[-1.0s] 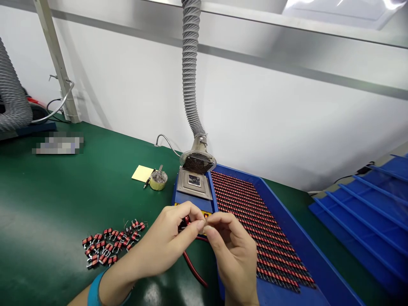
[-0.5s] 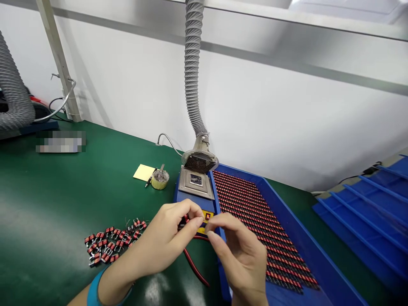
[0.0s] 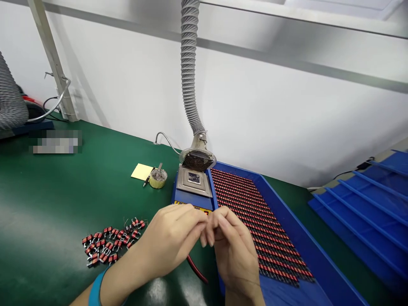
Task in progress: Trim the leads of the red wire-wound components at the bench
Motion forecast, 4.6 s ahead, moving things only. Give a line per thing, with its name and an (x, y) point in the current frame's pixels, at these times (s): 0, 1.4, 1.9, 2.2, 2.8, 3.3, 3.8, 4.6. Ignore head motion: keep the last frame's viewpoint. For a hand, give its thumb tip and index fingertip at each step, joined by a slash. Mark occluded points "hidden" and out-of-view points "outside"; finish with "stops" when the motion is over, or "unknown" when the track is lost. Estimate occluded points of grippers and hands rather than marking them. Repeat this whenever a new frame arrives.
small bunch of red wire-wound components: hidden (186, 229) (186, 229) hidden hidden hidden (190, 230) (194, 213)
left hand: (201, 222)/(207, 233) (201, 224)/(208, 230) (203, 222)/(208, 231) (203, 227)/(206, 237) (204, 228)/(207, 240) (204, 228)/(208, 241) (208, 227)/(209, 239) (206, 221)/(206, 196)
right hand: (220, 218)/(213, 233) (213, 227)/(213, 221) (216, 226)/(213, 228) (214, 221)/(212, 239) (220, 222)/(216, 245) (221, 222)/(219, 249) (222, 226)/(218, 231) (201, 216)/(201, 204)

